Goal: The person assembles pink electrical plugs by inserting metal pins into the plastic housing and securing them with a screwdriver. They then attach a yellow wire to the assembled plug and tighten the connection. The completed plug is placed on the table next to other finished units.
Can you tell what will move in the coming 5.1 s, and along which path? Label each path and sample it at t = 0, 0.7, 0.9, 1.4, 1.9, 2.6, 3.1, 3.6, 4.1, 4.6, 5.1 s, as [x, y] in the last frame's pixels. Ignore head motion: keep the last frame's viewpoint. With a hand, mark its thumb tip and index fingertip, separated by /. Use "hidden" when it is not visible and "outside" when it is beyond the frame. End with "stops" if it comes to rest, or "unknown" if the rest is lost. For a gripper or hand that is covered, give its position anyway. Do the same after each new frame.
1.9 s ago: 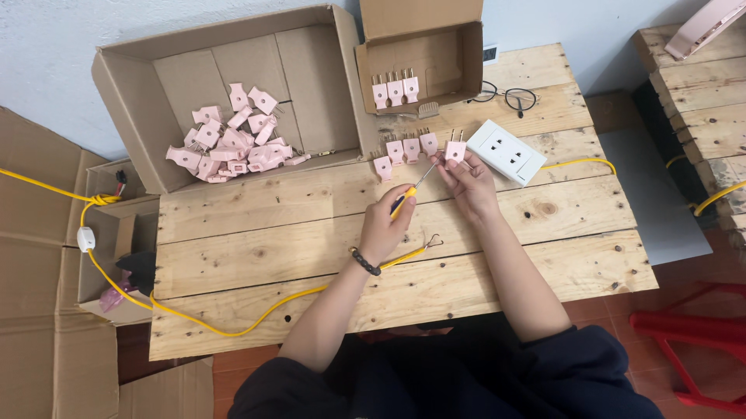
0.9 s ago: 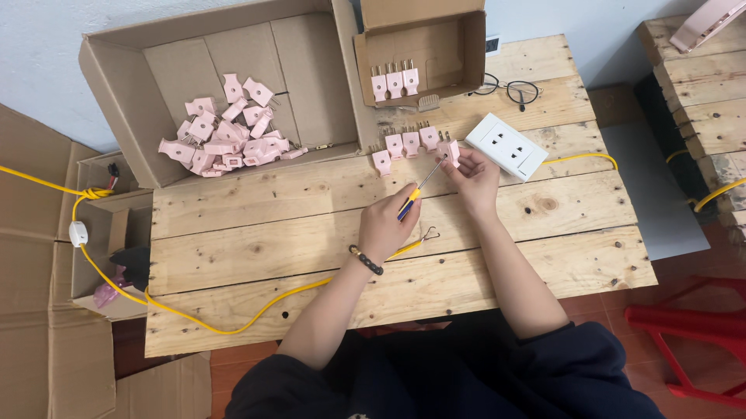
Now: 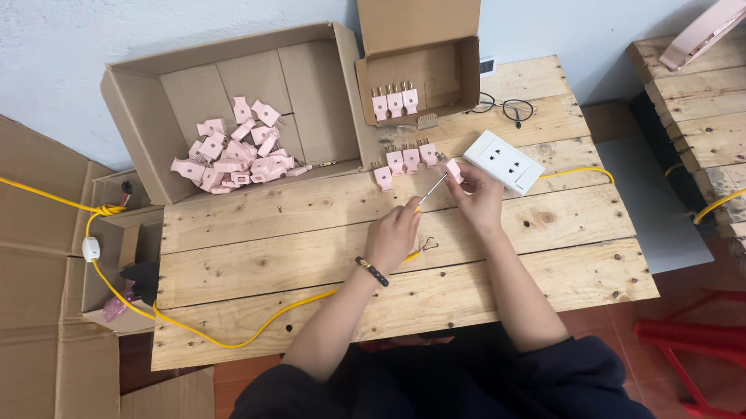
yellow and blue screwdriver: [418, 204] [425, 220] [425, 217] [425, 217] [404, 202] [401, 198] [424, 222] [415, 215] [408, 206] stops
pink plug: [453, 170] [432, 84] [430, 85] [425, 100] stops
pink plug: [428, 152] [428, 152] [428, 152] [428, 152] [428, 152] [442, 169] [437, 79] [444, 107] [456, 171] [448, 179] [445, 181]
left hand: [419, 216]/[421, 197] [425, 229]/[424, 217] [425, 227]/[424, 217] [425, 228]/[423, 218] [407, 208]/[407, 191] [406, 204]/[395, 195] [425, 230]/[422, 217] [416, 223]/[411, 208] [406, 207]/[404, 203] [404, 214]/[403, 204] [402, 213]/[400, 202]
right hand: [442, 179]/[451, 162] [430, 91]/[438, 84] [431, 95]/[442, 93] [429, 103]/[437, 104] [454, 130]/[452, 118] [438, 176]/[437, 160] [428, 83]/[438, 86] [440, 113]/[438, 108] [460, 180]/[449, 165] [459, 180]/[442, 169] [452, 183]/[441, 170]

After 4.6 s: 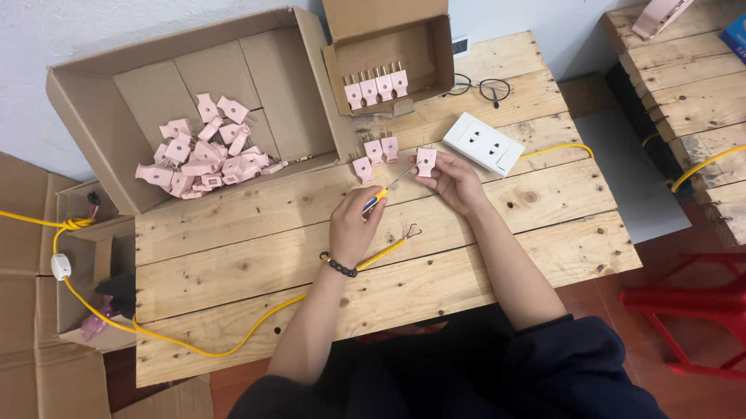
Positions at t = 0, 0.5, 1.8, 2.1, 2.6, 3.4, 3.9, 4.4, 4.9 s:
left hand: [382, 199]/[380, 190] [381, 199]/[377, 188] [360, 191]/[361, 175] [348, 185]/[362, 185] [371, 196]/[368, 177] [355, 186]/[367, 193] [369, 190]/[368, 189] [375, 193]/[372, 189] [388, 201]/[382, 200]
right hand: [436, 161]/[419, 151] [429, 164]/[418, 152] [419, 178]/[420, 155] [416, 181]/[418, 158] [421, 169]/[424, 150] [415, 171]/[418, 154] [412, 173]/[420, 153] [411, 170]/[425, 151] [417, 168]/[432, 152]

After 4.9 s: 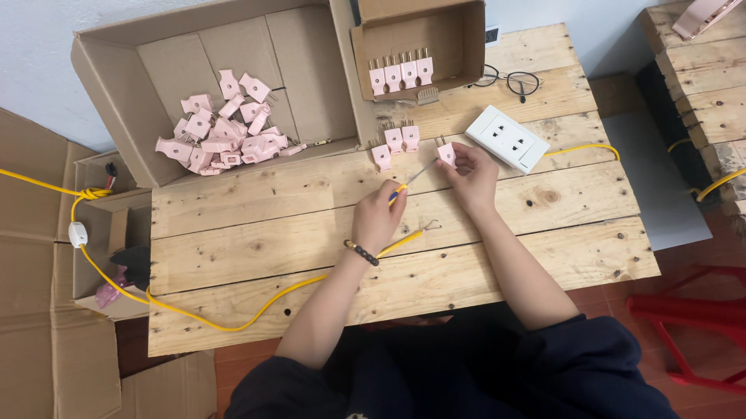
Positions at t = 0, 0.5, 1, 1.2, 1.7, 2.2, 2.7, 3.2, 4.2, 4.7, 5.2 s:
yellow and blue screwdriver: [402, 187] [399, 184] [401, 183] [402, 184] [398, 183] [397, 178] [395, 181] [392, 180] [389, 181] stops
pink plug: [446, 154] [448, 148] [443, 154] [443, 155] [444, 152] [445, 152] [441, 154] [437, 155] [432, 167] [428, 166] [417, 174]
left hand: [405, 192]/[399, 191] [401, 188]/[396, 184] [403, 188]/[399, 177] [403, 189]/[401, 180] [385, 181]/[394, 184] [395, 185]/[384, 163] [378, 176]/[388, 181] [386, 179]/[387, 177] [385, 181]/[383, 180] stops
right hand: [437, 161]/[453, 145] [449, 152]/[456, 142] [456, 147]/[443, 153] [454, 150]/[442, 152] [448, 152]/[444, 146] [450, 151]/[447, 144] [444, 152]/[442, 146] [439, 154]/[443, 145] [455, 163]/[458, 147] [430, 175]/[444, 170] [417, 184]/[424, 173]

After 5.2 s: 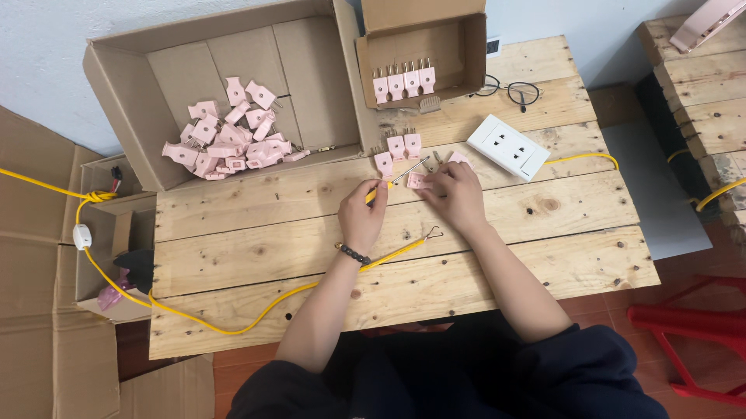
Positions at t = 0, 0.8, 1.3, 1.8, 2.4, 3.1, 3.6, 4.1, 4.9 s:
yellow and blue screwdriver: [389, 183] [387, 183] [388, 183] [395, 189] [402, 191] [399, 190] [394, 192] [395, 188] [356, 182]
small metal plug pin: [437, 157] hidden hidden [449, 166] [445, 172] [443, 175] [440, 179] [441, 174] [445, 172]
left hand: [383, 183]/[382, 183] [382, 184]/[382, 183] [382, 183]/[382, 183] [397, 191]/[392, 186] [401, 197]/[398, 187] [400, 196]/[397, 186] [379, 187]/[387, 189] [390, 194]/[389, 174] [357, 180]/[352, 178]
right hand: [419, 191]/[426, 180] [422, 181]/[424, 170] [427, 179]/[428, 170] [455, 164]/[459, 148] [452, 168]/[453, 159] [449, 168]/[449, 162] [441, 175]/[443, 169] [445, 167]/[447, 162] [446, 165]/[450, 160]

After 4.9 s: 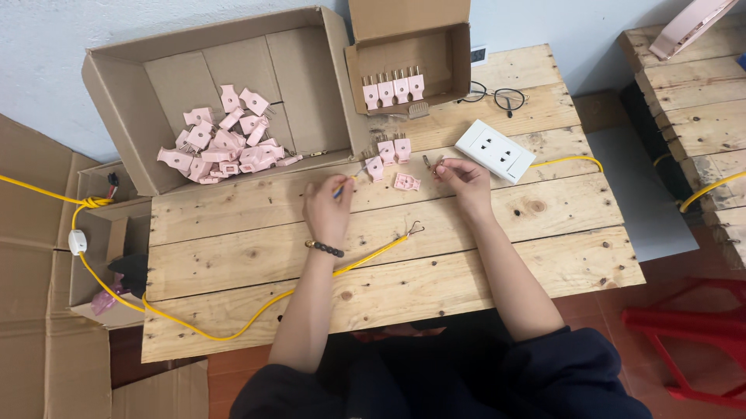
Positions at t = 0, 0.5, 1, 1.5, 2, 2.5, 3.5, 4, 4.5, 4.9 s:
yellow and blue screwdriver: [349, 183] [344, 187] [342, 187] [342, 187] [342, 187] [342, 187] [342, 187] [342, 187] [341, 187] [366, 190]
small metal plug pin: [436, 173] [438, 175] [440, 174] [422, 181] [414, 195] [412, 198] [405, 203] [405, 198] [411, 187] [414, 187]
yellow wire: [260, 311] [260, 311] [263, 311] [265, 295] [264, 298] [265, 298] [261, 298] [261, 299] [260, 285] [259, 280]
left hand: [350, 181]/[345, 179] [349, 193]/[341, 182] [406, 245]/[398, 242] [397, 206]/[407, 195] [403, 206]/[405, 202] [399, 206]/[402, 203] [399, 212]/[403, 210] [396, 201]/[397, 197] [338, 201]/[333, 187] [367, 193]/[359, 185]
right hand: [436, 166]/[440, 161] [440, 168]/[442, 164] [447, 165]/[446, 163] [427, 178]/[427, 176] [417, 195]/[416, 189] [416, 196]/[414, 191] [408, 206]/[411, 203] [411, 194]/[412, 192] [424, 181]/[423, 179] [427, 180]/[426, 175]

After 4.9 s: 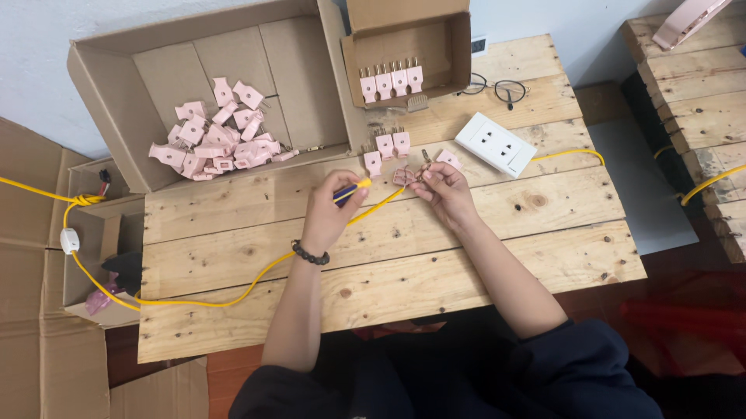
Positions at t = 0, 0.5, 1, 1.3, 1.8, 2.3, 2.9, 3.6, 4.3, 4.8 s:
yellow and blue screwdriver: [365, 184] [366, 194] [367, 194] [370, 191] [369, 191] [373, 194] stops
left hand: [366, 188]/[358, 179] [361, 192]/[362, 191] [357, 185]/[360, 204] [372, 194]/[368, 185] [373, 195]/[366, 179] [372, 196]/[375, 187] [370, 196]/[372, 188] [369, 198]/[374, 193] [379, 214]/[373, 203] [377, 203]/[370, 197]

